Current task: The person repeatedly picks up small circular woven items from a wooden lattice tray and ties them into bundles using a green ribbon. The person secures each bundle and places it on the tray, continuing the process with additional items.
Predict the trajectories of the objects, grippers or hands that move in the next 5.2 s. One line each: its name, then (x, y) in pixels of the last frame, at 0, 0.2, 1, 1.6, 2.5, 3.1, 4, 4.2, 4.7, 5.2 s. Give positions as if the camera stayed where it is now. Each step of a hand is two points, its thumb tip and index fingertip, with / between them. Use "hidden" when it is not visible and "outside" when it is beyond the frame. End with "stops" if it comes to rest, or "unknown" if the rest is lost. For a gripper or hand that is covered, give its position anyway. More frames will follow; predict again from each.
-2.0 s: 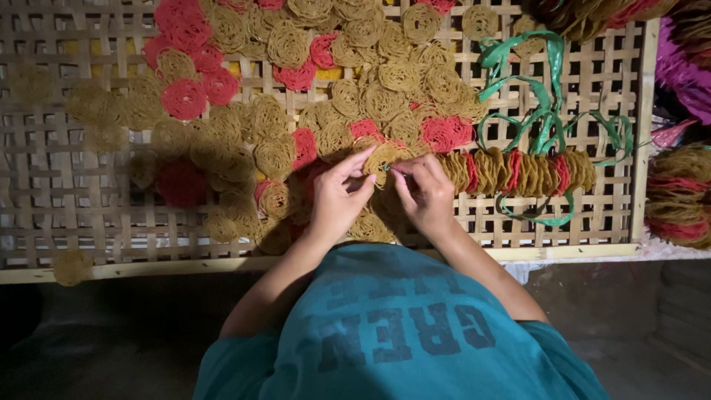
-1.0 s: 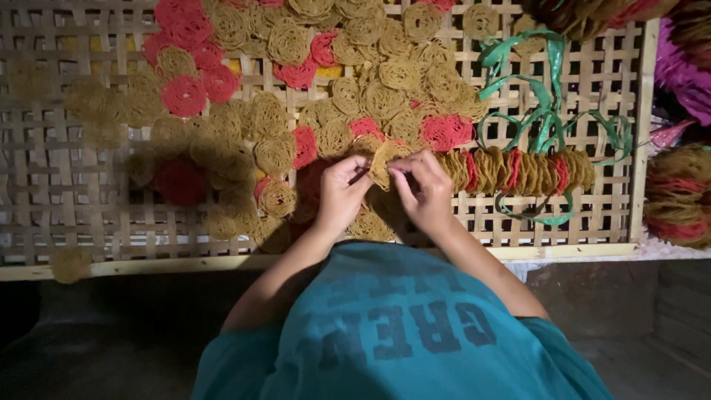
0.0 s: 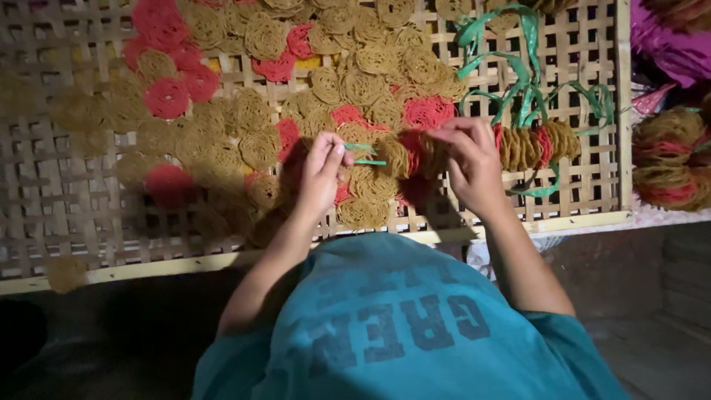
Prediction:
green threading ribbon: (362, 159) (366, 155) (372, 136) (379, 161) (380, 143) (387, 125) (383, 118) (372, 124) (351, 137) (352, 140)
tan woven disc: hidden hidden hidden hidden hidden outside (381, 110) (382, 122) (388, 126) hidden
left hand: (342, 145)/(344, 147) (345, 148)/(350, 142) (369, 141)/(366, 134) (373, 145)/(368, 139) (375, 140)/(375, 145) outside (366, 117)/(377, 100) (366, 125)/(370, 114) (331, 133)/(345, 125) (339, 133)/(349, 124)
right hand: (454, 158)/(433, 135) (431, 199)/(417, 159) (376, 152)/(383, 125) (388, 166)/(375, 136) (399, 154)/(395, 146) (401, 130)/(399, 126) (388, 121)/(392, 118) (383, 130)/(388, 123) (423, 163)/(414, 133) (409, 176)/(398, 142)

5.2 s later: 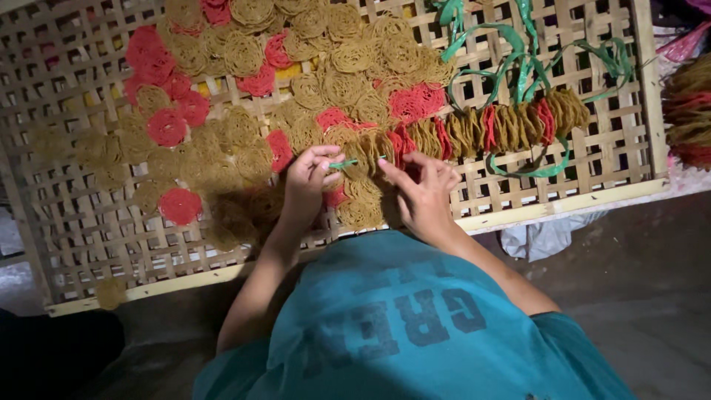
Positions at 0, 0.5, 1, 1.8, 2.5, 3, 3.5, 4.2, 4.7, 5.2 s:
green threading ribbon: (342, 164) (351, 177) (371, 164) hidden hidden (357, 162) (344, 169) (345, 172) (344, 176) (353, 172)
tan woven disc: hidden hidden hidden (342, 138) (348, 160) (371, 162) hidden hidden hidden hidden
left hand: (328, 160)/(337, 149) (351, 178)/(333, 138) (357, 158)/(351, 135) (325, 146)/(325, 138) (339, 159)/(343, 146) (340, 156)/(344, 151) (330, 160)/(330, 153) (329, 169)/(329, 163) (344, 179)/(345, 176) (326, 107)/(331, 87)
right hand: (403, 193)/(384, 163) (355, 184)/(352, 173) (377, 168)/(375, 166) (360, 151)/(354, 142) (357, 162)/(361, 146) (432, 156)/(409, 141) (410, 207)/(397, 168) (404, 214)/(381, 182) (351, 188)/(345, 177) (365, 175)/(361, 171)

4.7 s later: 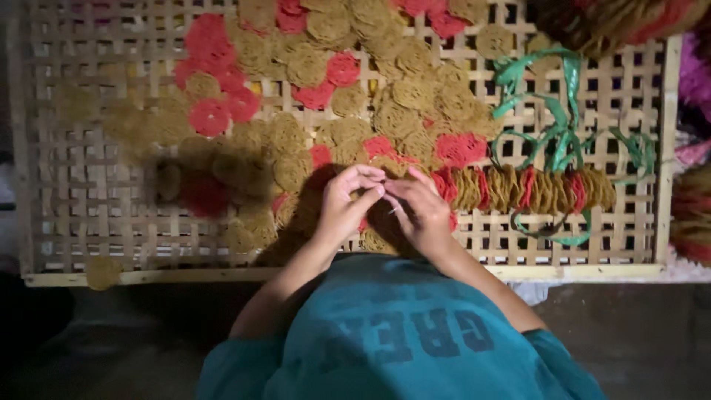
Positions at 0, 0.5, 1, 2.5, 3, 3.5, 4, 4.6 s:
green threading ribbon: (384, 184) (395, 183) (400, 164) (402, 172) (397, 171) (394, 168) (386, 166) hidden
tan woven disc: hidden (379, 99) (381, 138) hidden hidden hidden hidden hidden
tan woven disc: (348, 100) (348, 100) (348, 100) (348, 100) (348, 100) (348, 94) (379, 149) (388, 167)
left hand: (382, 188)/(383, 185) (379, 116)/(391, 99) (364, 138)/(375, 135) (392, 170)/(387, 148) (306, 108)/(294, 81) (359, 104)/(340, 83) (365, 152)/(370, 145) (381, 166)/(385, 156)
right hand: (390, 198)/(389, 186) (406, 188)/(404, 184) (410, 172)/(410, 164) (401, 173)/(415, 156) (408, 173)/(406, 170) (404, 170)/(403, 167) (395, 168)/(397, 165) (395, 174)/(396, 167)

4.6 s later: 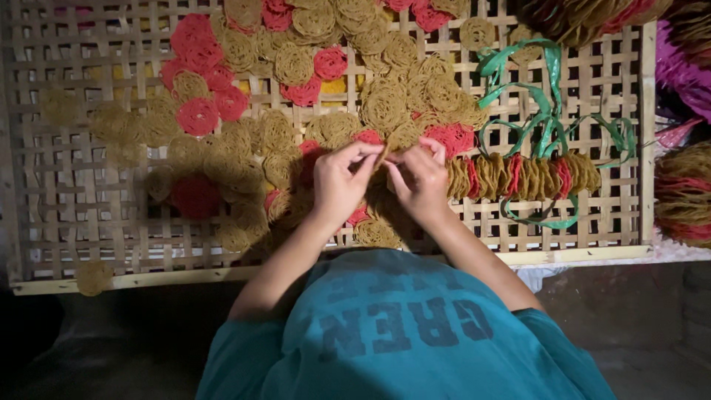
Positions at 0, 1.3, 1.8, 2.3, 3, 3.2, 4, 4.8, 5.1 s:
green threading ribbon: hidden (398, 149) (384, 147) (384, 152) (384, 159) (384, 161) (371, 175) hidden hidden
red woven disc: (330, 63) (338, 60) (370, 129) (382, 144) (393, 154) hidden hidden hidden hidden
red woven disc: hidden hidden hidden hidden hidden hidden (354, 166) (372, 162) (366, 162)
left hand: (376, 154)/(380, 144) (331, 84)/(337, 61) (361, 129)/(356, 121) (374, 156)/(370, 144) (384, 155)/(371, 141) (379, 155)/(360, 141) (339, 165)/(353, 160) (364, 171)/(368, 159) (368, 170)/(367, 158)
right hand: (391, 162)/(392, 154) (406, 154)/(408, 153) (392, 151)/(395, 151) (389, 156)/(393, 154) (402, 175)/(409, 140) (392, 166)/(393, 161) (378, 177)/(378, 177) (380, 173)/(382, 171) (380, 174)/(379, 169)

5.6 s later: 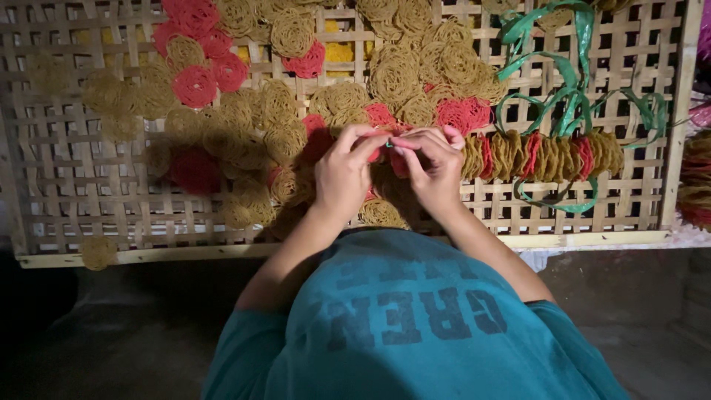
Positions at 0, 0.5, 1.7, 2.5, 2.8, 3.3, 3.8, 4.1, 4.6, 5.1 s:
green threading ribbon: (389, 143) (394, 150) hidden hidden (394, 162) (406, 152) (390, 151) hidden hidden hidden
red woven disc: hidden hidden (380, 138) (397, 156) hidden hidden hidden hidden hidden hidden
red woven disc: (194, 86) (194, 86) (194, 86) (194, 86) (194, 86) (194, 86) (333, 112) (372, 134) (379, 139) (387, 145)
left hand: (364, 151)/(385, 133) (383, 149)/(378, 144) (377, 151)/(376, 127) (385, 159)/(380, 154) (389, 159)/(374, 147) (256, 89)/(248, 64) (333, 132)/(329, 105) (374, 152)/(362, 120) (377, 162)/(372, 136) (374, 146)/(371, 140)
right hand: (401, 147)/(397, 144) (391, 154)/(393, 141) (388, 155)/(396, 150) (411, 172)/(411, 129) (398, 167)/(405, 137) (412, 157)/(412, 157) (399, 152)/(397, 151) (393, 145)/(391, 139) (390, 146)/(389, 139) (400, 157)/(397, 138)

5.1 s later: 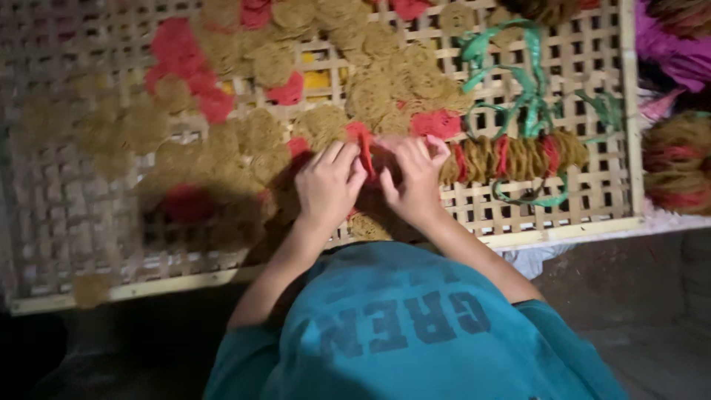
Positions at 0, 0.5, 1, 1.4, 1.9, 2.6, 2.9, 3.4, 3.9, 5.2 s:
strung bundle of tan and red woven discs: (487, 159) (487, 159) (492, 134) (473, 125) (510, 135) (581, 141) (606, 153) (569, 140) (513, 139) (522, 121)
green threading ribbon: hidden (386, 159) (377, 154) (378, 192) (671, 104) (670, 126) (652, 99) (585, 93) (562, 107) (501, 82)
red woven disc: (368, 156) (393, 161) (411, 165) hidden hidden hidden hidden hidden hidden hidden
left hand: (358, 160)/(354, 154) (387, 166)/(392, 141) (373, 141)/(384, 122) (354, 181)/(361, 158) (405, 183)/(405, 174) (567, 93)/(578, 99) (631, 122)/(655, 121) (581, 107)/(589, 97) (540, 110)/(543, 102) (488, 73)/(471, 48)
right hand: (383, 167)/(377, 149) (399, 160)/(398, 155) (657, 111)/(653, 119) (638, 88)/(636, 89) (675, 103)/(662, 105) (699, 94)/(685, 90) (674, 73)/(661, 79) (617, 101)/(615, 100) (580, 107)/(601, 72) (592, 143)/(586, 143)

